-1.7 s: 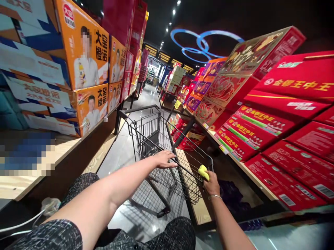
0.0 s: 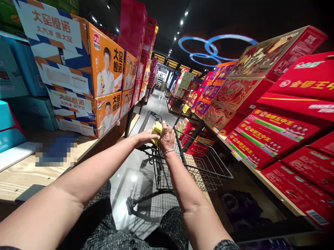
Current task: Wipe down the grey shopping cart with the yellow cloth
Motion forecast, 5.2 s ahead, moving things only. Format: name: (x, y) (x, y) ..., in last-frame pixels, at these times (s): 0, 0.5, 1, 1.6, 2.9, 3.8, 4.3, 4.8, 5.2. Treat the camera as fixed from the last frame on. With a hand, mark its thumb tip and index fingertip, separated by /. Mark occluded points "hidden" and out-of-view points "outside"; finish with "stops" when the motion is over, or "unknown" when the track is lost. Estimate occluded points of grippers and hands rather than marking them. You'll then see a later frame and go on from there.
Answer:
grey shopping cart: (178, 158) (175, 159) (177, 158) (174, 156) (177, 155) (165, 150) (157, 145) (155, 141) (157, 143)
yellow cloth: (157, 131) (157, 137) (148, 136) (146, 157) (159, 149) (164, 153) (141, 158) (139, 152) (153, 165)
left hand: (160, 138)/(161, 137) (157, 139)/(158, 132) (145, 135)/(147, 123) (141, 143)/(145, 145) (140, 150)/(148, 138) (135, 145)/(143, 138) (126, 139)/(134, 138) (125, 139)/(131, 137) (132, 144)/(140, 138)
right hand: (160, 133)/(162, 123) (158, 138)/(164, 121) (148, 138)/(147, 127) (149, 161)/(143, 159) (160, 155)/(157, 147) (167, 155)/(164, 149) (139, 165)/(134, 163) (142, 158)/(136, 154) (151, 171)/(146, 169)

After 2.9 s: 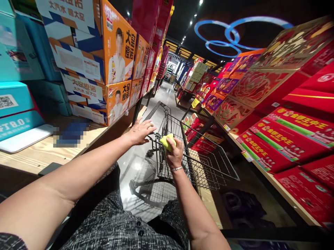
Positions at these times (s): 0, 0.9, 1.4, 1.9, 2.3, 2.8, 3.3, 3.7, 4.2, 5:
grey shopping cart: (185, 149) (172, 143) (165, 138) (163, 133) (165, 136) (166, 135) (164, 135) (165, 134) (170, 136) (174, 137)
yellow cloth: (167, 142) (171, 145) (147, 149) (146, 143) (159, 156) (152, 133) (189, 155) (176, 147) (172, 145) (190, 151)
left hand: (148, 141)/(156, 130) (143, 136)/(151, 130) (134, 129)/(142, 129) (133, 129)/(139, 127) (140, 135)/(148, 129) (141, 134)/(144, 128) (143, 138)/(148, 128) (149, 142)/(155, 131) (154, 140)/(158, 134) (163, 135)/(162, 133)
right hand: (168, 147)/(165, 139) (174, 148)/(171, 142) (146, 155)/(140, 152) (149, 148)/(143, 144) (157, 162)/(151, 159) (155, 140)/(149, 134) (194, 161)/(190, 152) (181, 152)/(177, 144) (176, 149)/(172, 142) (191, 157)/(186, 152)

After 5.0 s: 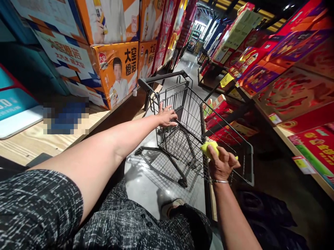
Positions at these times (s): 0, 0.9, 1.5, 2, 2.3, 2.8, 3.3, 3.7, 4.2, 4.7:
yellow cloth: (210, 149) (207, 171) (232, 165) (190, 129) (229, 162) (207, 152) (186, 167) (181, 153) (176, 166) (177, 167)
left hand: (176, 125)/(176, 121) (175, 125)/(177, 119) (177, 131)/(182, 117) (181, 136)/(189, 122) (184, 137)/(188, 121) (189, 139)/(196, 130) (187, 136)/(187, 126) (184, 140)/(183, 129) (184, 135)/(183, 132) (182, 151)/(180, 149)
right hand: (211, 156)/(205, 148) (213, 176)/(206, 170) (236, 172)/(238, 160) (195, 138)/(194, 126) (228, 168)/(228, 156) (209, 161)/(210, 148) (179, 172)/(178, 172) (167, 158)/(166, 155) (166, 172)/(165, 171) (166, 174)/(163, 168)

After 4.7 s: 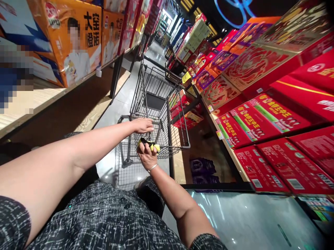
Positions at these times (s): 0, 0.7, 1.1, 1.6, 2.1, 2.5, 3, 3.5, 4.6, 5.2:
grey shopping cart: (157, 115) (149, 114) (147, 113) (146, 113) (147, 112) (146, 111) (148, 112) (147, 109) (144, 106) (144, 104)
yellow cloth: (149, 146) (132, 128) (142, 135) (126, 141) (137, 124) (129, 148) (140, 132) (126, 144) (127, 127) (122, 145)
left hand: (153, 131)/(151, 130) (134, 117)/(135, 120) (129, 119)/(127, 124) (128, 122)/(125, 125) (127, 119)/(129, 123) (129, 121)/(128, 124) (124, 127)/(132, 123) (118, 123)/(126, 118) (121, 114)/(124, 120) (125, 118)/(121, 121)
right hand: (139, 153)/(136, 149) (132, 135)/(122, 131) (142, 141)/(135, 137) (115, 151)/(115, 151) (134, 133)/(127, 127) (119, 156)/(119, 157) (133, 141)/(127, 134) (122, 150)/(117, 148) (131, 135)/(126, 126) (119, 151)/(113, 151)

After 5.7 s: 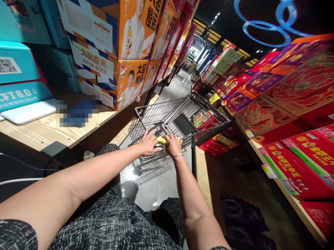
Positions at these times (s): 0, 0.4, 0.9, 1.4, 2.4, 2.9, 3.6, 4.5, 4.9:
grey shopping cart: (173, 125) (173, 126) (176, 134) (180, 140) (182, 144) (181, 145) (180, 146) (180, 147) (183, 144)
yellow cloth: (163, 140) (164, 140) (153, 137) (146, 154) (159, 146) (153, 156) (153, 141) (151, 135) (180, 149)
left hand: (160, 147)/(157, 144) (157, 147)/(155, 146) (149, 129)/(150, 133) (147, 131)/(148, 132) (148, 134)/(148, 131) (143, 127)/(144, 124) (119, 104)/(111, 110) (144, 135)/(149, 128) (145, 135)/(151, 131)
right hand: (168, 144)/(162, 137) (170, 143)/(165, 140) (156, 143)/(153, 134) (142, 160)/(137, 159) (158, 150)/(153, 146) (149, 160)/(144, 157) (158, 147)/(151, 142) (157, 141)/(151, 135) (186, 155)/(181, 147)

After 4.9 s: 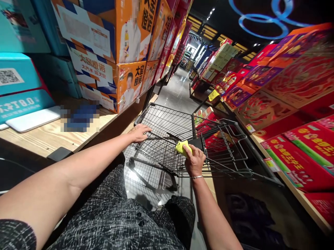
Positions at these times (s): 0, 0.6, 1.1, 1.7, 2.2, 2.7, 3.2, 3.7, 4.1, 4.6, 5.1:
grey shopping cart: (185, 142) (183, 142) (180, 140) (181, 141) (180, 140) stops
yellow cloth: (183, 147) (154, 156) (175, 142) (158, 151) (170, 152) (167, 152) (171, 141) (203, 164) (171, 142) (185, 151) (201, 162)
left hand: (147, 135)/(153, 131) (159, 135)/(159, 137) (162, 131)/(161, 131) (162, 130)/(161, 135) (166, 133)/(167, 135) (164, 132)/(164, 135) (164, 131)/(163, 134) (162, 138)/(164, 133) (161, 136)/(166, 132) (161, 139)/(165, 134) (171, 137)/(167, 133)
right hand: (189, 153)/(183, 145) (151, 160)/(146, 159) (180, 149)/(174, 142) (158, 154)/(153, 151) (168, 157)/(162, 152) (165, 157)/(160, 152) (166, 148)/(162, 141) (208, 172)/(200, 162) (171, 150)/(167, 143) unknown

